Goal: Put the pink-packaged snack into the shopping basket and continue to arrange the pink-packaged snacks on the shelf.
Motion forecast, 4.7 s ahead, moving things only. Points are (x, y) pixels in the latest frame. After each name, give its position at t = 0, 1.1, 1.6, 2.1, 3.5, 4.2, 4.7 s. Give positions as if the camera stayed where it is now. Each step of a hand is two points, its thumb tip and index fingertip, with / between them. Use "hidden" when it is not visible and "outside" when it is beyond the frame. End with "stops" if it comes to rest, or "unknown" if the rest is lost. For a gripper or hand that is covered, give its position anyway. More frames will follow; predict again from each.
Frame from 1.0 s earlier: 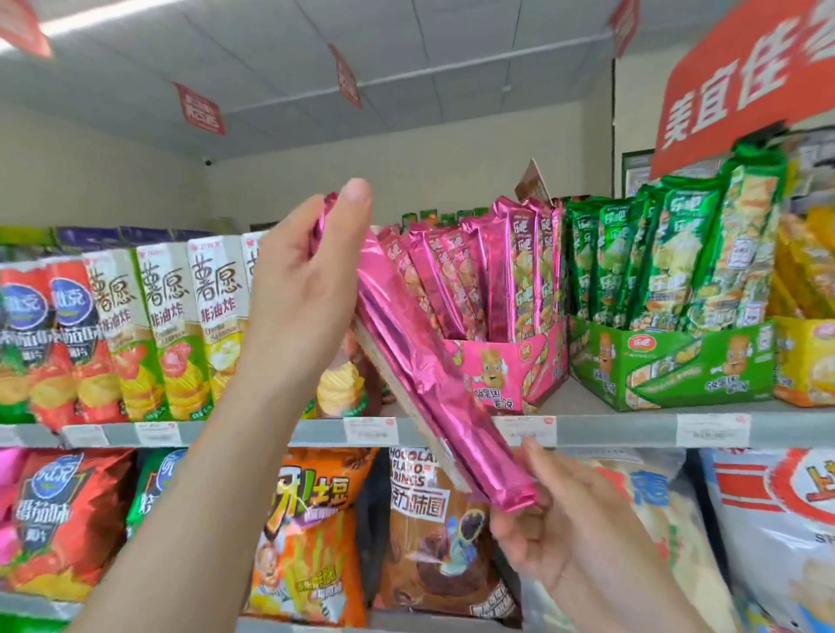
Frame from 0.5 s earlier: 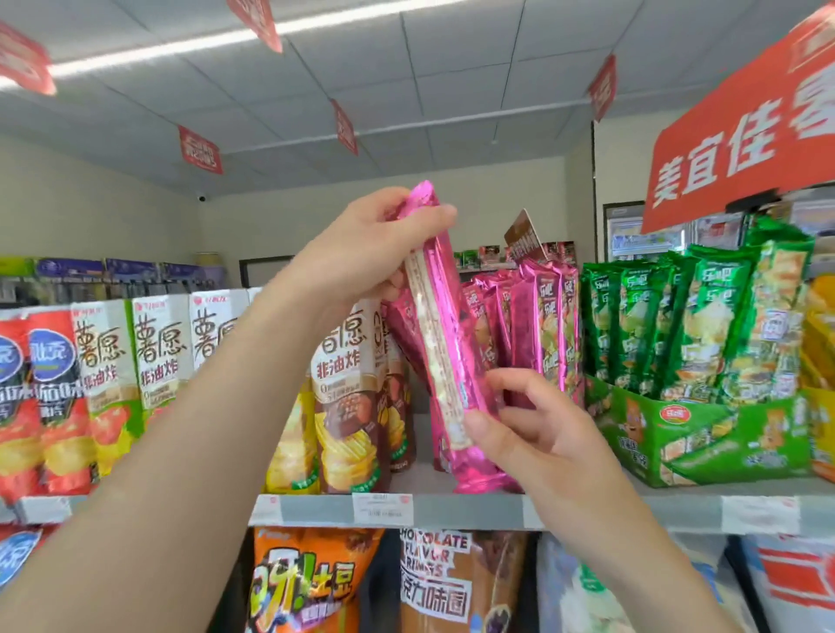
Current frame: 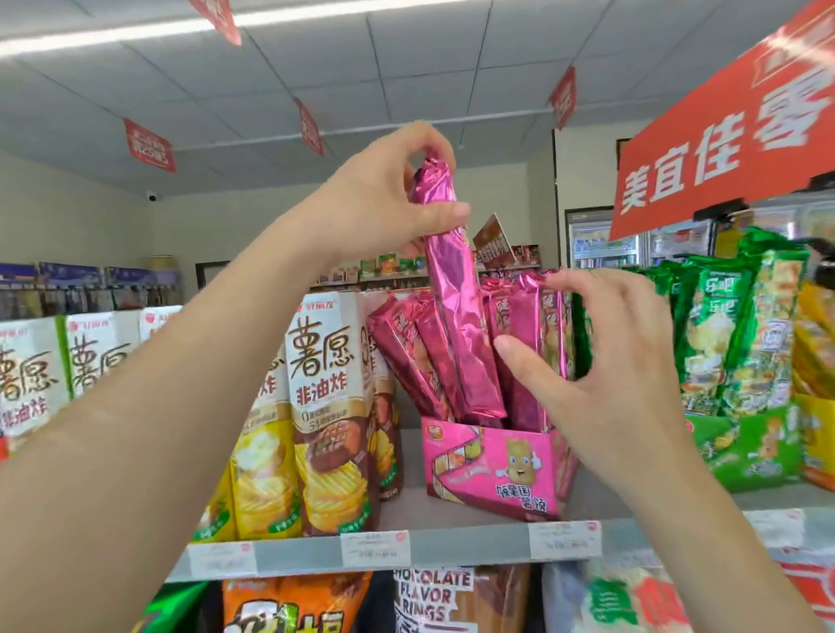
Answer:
pink foil snack pack: (458, 298) (502, 362) hidden hidden hidden hidden hidden
pink display box of snack packs: (496, 465) (511, 466) (523, 465) (512, 463) (547, 459) (514, 462) (538, 458)
left hand: (467, 212)/(450, 175) (469, 457)/(446, 398) (483, 432)/(469, 368) (445, 267)/(428, 254) (570, 445)/(533, 438) (460, 452)/(454, 441) (506, 461)/(512, 427)
right hand: (503, 340)/(538, 290) (478, 322)/(488, 284) (441, 323)/(428, 276) (488, 321)/(462, 307) (576, 410)/(565, 395) (573, 430)/(562, 384) (590, 438)/(551, 390)

